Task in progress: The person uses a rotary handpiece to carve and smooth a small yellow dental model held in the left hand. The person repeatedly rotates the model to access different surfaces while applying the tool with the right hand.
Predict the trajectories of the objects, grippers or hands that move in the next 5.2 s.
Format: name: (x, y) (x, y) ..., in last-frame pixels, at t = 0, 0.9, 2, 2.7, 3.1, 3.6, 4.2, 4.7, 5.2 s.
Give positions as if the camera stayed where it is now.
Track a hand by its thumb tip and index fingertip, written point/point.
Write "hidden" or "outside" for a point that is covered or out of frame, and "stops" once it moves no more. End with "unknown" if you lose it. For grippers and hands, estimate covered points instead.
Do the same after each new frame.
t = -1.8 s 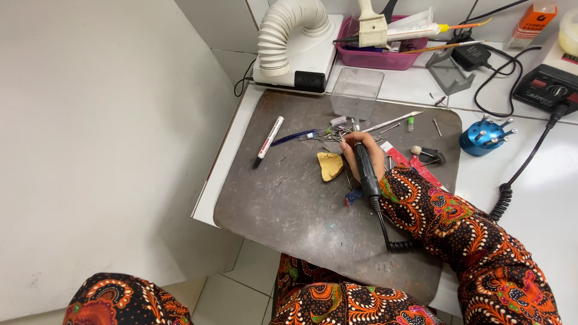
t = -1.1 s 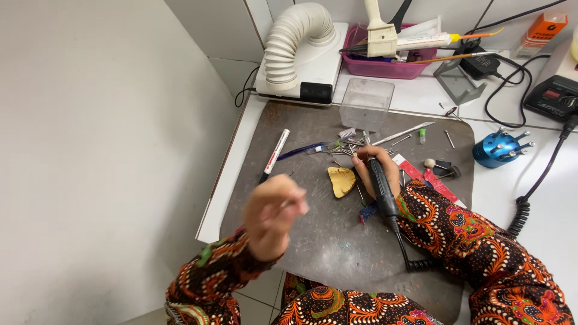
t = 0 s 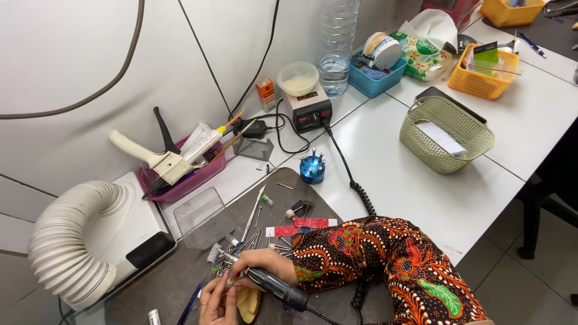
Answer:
black and silver rotary handpiece: (272, 284) (270, 283) (280, 286) (275, 291) (275, 296) (271, 290) (269, 284) stops
small ivory tooth crown: hidden (228, 274) (240, 276) (232, 261) (232, 272) (228, 274) (226, 277) stops
left hand: (235, 289)/(225, 274) (230, 280)/(228, 269) (230, 276)/(228, 268) (233, 267)/(231, 256) (233, 277)/(232, 266) (230, 280)/(228, 268) (227, 282)/(225, 271) stops
right hand: (241, 285)/(233, 276) (238, 282)/(234, 270) (244, 278)/(240, 271) (255, 290)/(255, 266) (255, 301)/(253, 276) (255, 297)/(250, 275) stops

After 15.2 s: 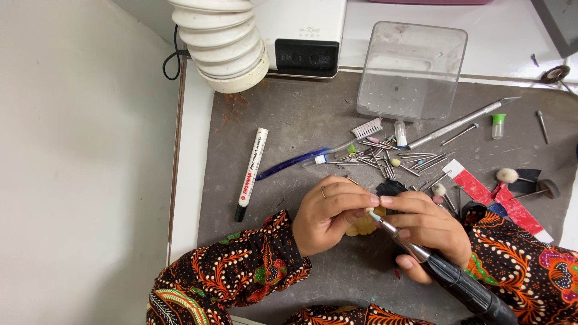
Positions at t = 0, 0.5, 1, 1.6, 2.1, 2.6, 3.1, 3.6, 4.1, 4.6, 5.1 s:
black and silver rotary handpiece: (442, 269) (441, 269) (442, 268) (465, 232) stops
yellow dental model: (363, 225) (363, 225) (363, 225) (363, 225) (376, 217) (378, 215) (378, 217) (377, 219) (377, 219) (378, 218) (385, 217)
small ivory tooth crown: (368, 209) (368, 209) (368, 209) (360, 200) (360, 199) (361, 198) (361, 197) hidden hidden hidden hidden
left hand: (368, 213)/(372, 202) (367, 212)/(371, 201) (368, 213)/(373, 201) (356, 206)/(358, 193) (357, 204)/(361, 190) (357, 203)/(362, 188) (358, 203)/(361, 190) (353, 189)/(362, 173) (357, 187)/(366, 162) (363, 201)/(364, 181) (370, 198)/(370, 186)
right hand: (398, 256)/(402, 236) (398, 255)/(403, 235) (399, 256)/(404, 234) (427, 207)/(433, 181) (423, 208)/(429, 183) stops

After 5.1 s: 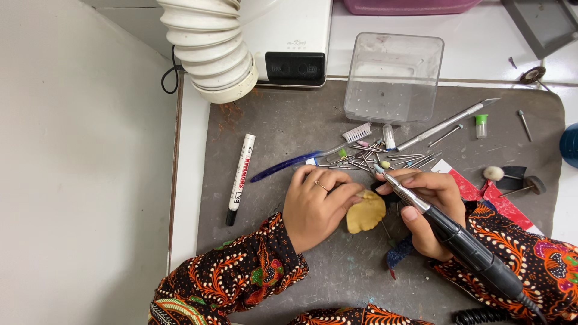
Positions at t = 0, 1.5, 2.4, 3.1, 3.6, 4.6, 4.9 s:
yellow dental model: (366, 212) (364, 207) (365, 207) (364, 206) (363, 206) (383, 235) (382, 235)
left hand: (359, 199)/(358, 187) (339, 196)/(350, 191) (352, 199)/(350, 186) (348, 190)/(346, 165) (348, 190)/(340, 161) (372, 232)/(371, 228) (372, 235)/(373, 229)

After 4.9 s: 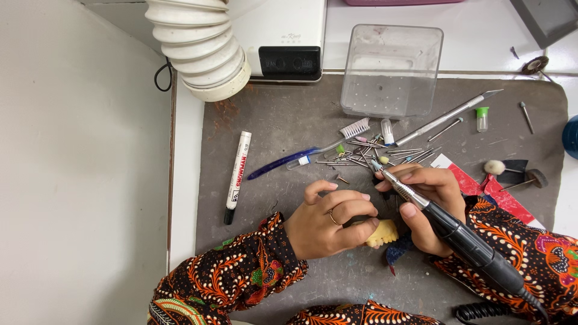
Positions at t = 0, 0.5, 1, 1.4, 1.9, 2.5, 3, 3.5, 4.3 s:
yellow dental model: (381, 233) (364, 205) (364, 207) (363, 207) stops
left hand: (371, 233)/(371, 227) (358, 195)/(348, 175) (357, 194)/(353, 186) (355, 192)/(350, 181) (346, 196)/(349, 182) (342, 197)/(348, 187) (341, 202)/(350, 189) (343, 211)/(334, 204) (361, 220)/(380, 252)

